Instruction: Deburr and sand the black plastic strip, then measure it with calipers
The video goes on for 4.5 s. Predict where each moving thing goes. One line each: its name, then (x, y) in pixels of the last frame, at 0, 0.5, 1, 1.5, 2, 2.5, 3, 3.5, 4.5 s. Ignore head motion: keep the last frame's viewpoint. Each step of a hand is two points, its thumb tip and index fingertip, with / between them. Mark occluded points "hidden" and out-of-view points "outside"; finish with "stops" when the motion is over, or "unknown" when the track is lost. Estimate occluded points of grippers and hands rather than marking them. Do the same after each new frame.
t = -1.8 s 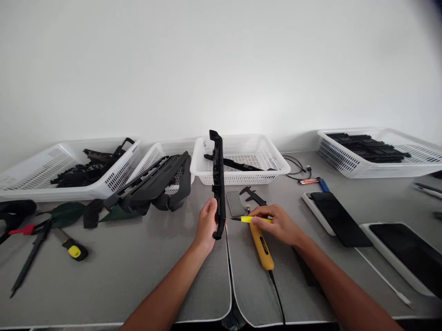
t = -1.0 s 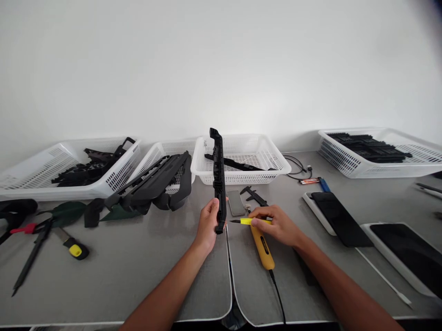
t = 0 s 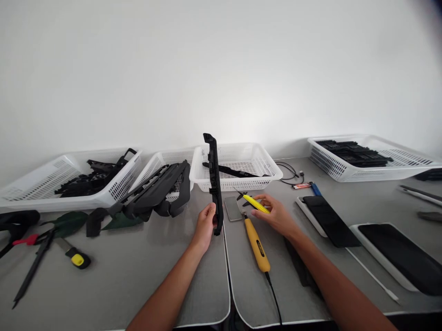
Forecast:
long black plastic strip: (215, 184) (215, 186) (216, 188) (217, 189) (217, 189) (225, 214) (222, 236) (221, 253) (233, 257)
yellow utility knife: (254, 203) (260, 201) (262, 205) (257, 208) (261, 208) (260, 219) (261, 206) stops
grey-white sanding pad: (233, 209) (233, 209) (233, 209) (233, 209) (233, 209) (235, 207) (237, 205) (238, 203) (238, 201)
left hand: (217, 203)/(219, 213) (218, 205)/(214, 218) (218, 207)/(214, 218) (220, 207)/(217, 219) (222, 207)/(218, 218) (221, 217)/(225, 205) (210, 203)/(217, 204) (221, 208)/(224, 207) (243, 236)/(243, 221)
right hand: (250, 209)/(252, 202) (256, 200)/(253, 189) (256, 207)/(247, 199) (254, 204)/(251, 201) (265, 199)/(256, 191) (243, 219)/(235, 204) (237, 236)/(226, 213) (233, 210)/(232, 193) (234, 206)/(233, 187)

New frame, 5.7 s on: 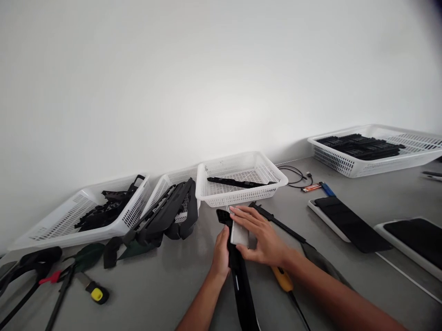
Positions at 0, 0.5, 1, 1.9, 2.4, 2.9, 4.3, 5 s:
long black plastic strip: (240, 278) (240, 271) (239, 269) (238, 266) (237, 268) (243, 267) (233, 257) (234, 233)
grey-white sanding pad: (240, 231) (238, 232) (236, 241) (239, 226) (236, 231) (237, 230) (239, 223) (239, 221)
right hand: (239, 244)/(229, 216) (239, 244)/(227, 216) (234, 257)/(221, 225) (237, 242)/(232, 214) (234, 247)/(228, 217) (235, 241)/(230, 215) (237, 235)/(234, 212) (237, 231)/(233, 211)

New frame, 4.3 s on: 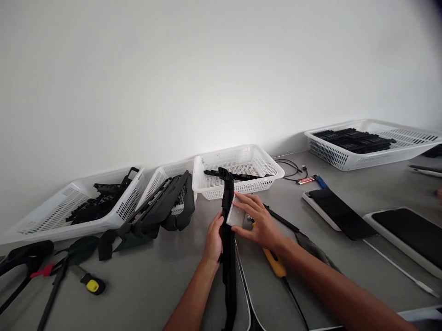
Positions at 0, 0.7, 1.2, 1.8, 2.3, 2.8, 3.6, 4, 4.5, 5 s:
long black plastic strip: (229, 246) (230, 224) (227, 228) (243, 223) (245, 225) (244, 223) (245, 232) (249, 234) (243, 242) (241, 245)
grey-white sanding pad: (235, 214) (235, 212) (235, 215) (237, 213) (240, 213) (238, 214) (239, 209) (240, 209) (243, 205) (243, 203)
left hand: (223, 214)/(227, 210) (228, 219)/(230, 209) (224, 220)/(227, 207) (245, 224)/(245, 215) (248, 228)/(246, 219) (247, 226)/(244, 219) (248, 233)/(243, 212) (250, 234)/(235, 207) (252, 238)/(239, 209) (249, 236)/(242, 212)
right hand: (233, 225)/(231, 203) (233, 222)/(229, 203) (233, 226)/(227, 207) (232, 219)/(234, 201) (233, 216)/(236, 198) (233, 219)/(234, 199) (239, 215)/(236, 197) (238, 213)/(235, 199) (240, 208)/(241, 195) (240, 212)/(242, 190)

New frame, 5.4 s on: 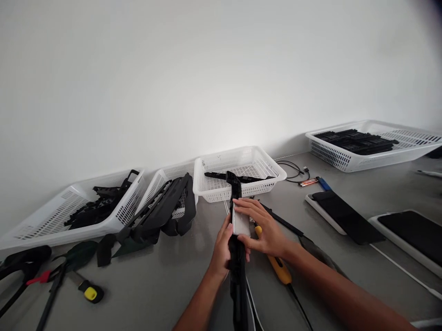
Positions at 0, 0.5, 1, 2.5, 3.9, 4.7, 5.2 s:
long black plastic strip: (238, 255) (236, 257) (235, 257) (237, 262) (243, 261) (243, 259) (246, 261)
grey-white sanding pad: (241, 222) (242, 219) (240, 222) (246, 210) (255, 197) (259, 197) (279, 200)
left hand: (232, 222)/(237, 213) (226, 218)/(247, 229) (226, 217)/(243, 245) (231, 223)/(246, 253) (245, 227)/(256, 233) (245, 226)/(252, 237) (248, 229)/(260, 237)
right hand: (238, 235)/(233, 210) (239, 234)/(235, 205) (237, 236)/(234, 205) (243, 216)/(245, 195) (252, 206)/(255, 185) (257, 205)/(254, 190) (289, 182)/(276, 202)

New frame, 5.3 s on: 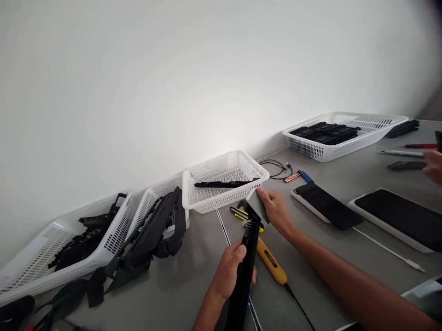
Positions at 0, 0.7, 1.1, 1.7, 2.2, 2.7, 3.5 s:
long black plastic strip: (244, 274) (240, 274) (238, 272) (234, 272) (237, 276) (243, 277) (240, 279)
grey-white sanding pad: (258, 205) (251, 213) (250, 216) (251, 216) (251, 217) (249, 219) (245, 240)
left hand: (245, 241)/(258, 247) (236, 238)/(252, 240) (233, 237)/(249, 237) (227, 235)/(249, 235) (228, 235)/(250, 240) (232, 235)/(249, 240) (224, 234)/(240, 242)
right hand: (259, 187)/(260, 204) (245, 199)/(257, 208) (243, 198)/(249, 213) (243, 203)/(254, 217) (242, 204)/(255, 216) (239, 205)/(251, 221) (230, 228)/(250, 233)

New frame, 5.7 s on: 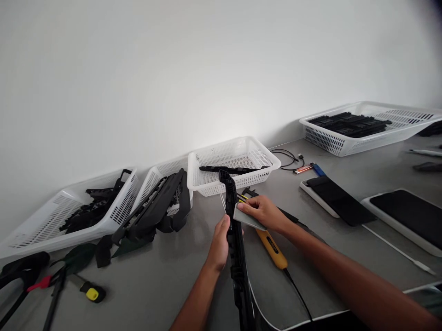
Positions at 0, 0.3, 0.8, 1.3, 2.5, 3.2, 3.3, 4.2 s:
long black plastic strip: (236, 250) (233, 250) (237, 237) (241, 232) (238, 228) (228, 224) (228, 225) (223, 220)
grey-white sanding pad: (248, 217) (249, 233) (248, 213) (247, 216) (241, 194) (240, 199) (238, 202) (238, 202)
left hand: (228, 214)/(239, 225) (225, 213)/(230, 215) (231, 216)/(235, 217) (238, 218)/(245, 221) (236, 216)/(239, 215) (222, 215)/(221, 210) (220, 215)/(220, 210) (214, 212)/(218, 205)
right hand: (236, 206)/(254, 215) (233, 224)/(253, 225) (238, 202)/(255, 212) (238, 202)/(254, 212) (241, 204)/(241, 198) (240, 206)/(234, 195) stops

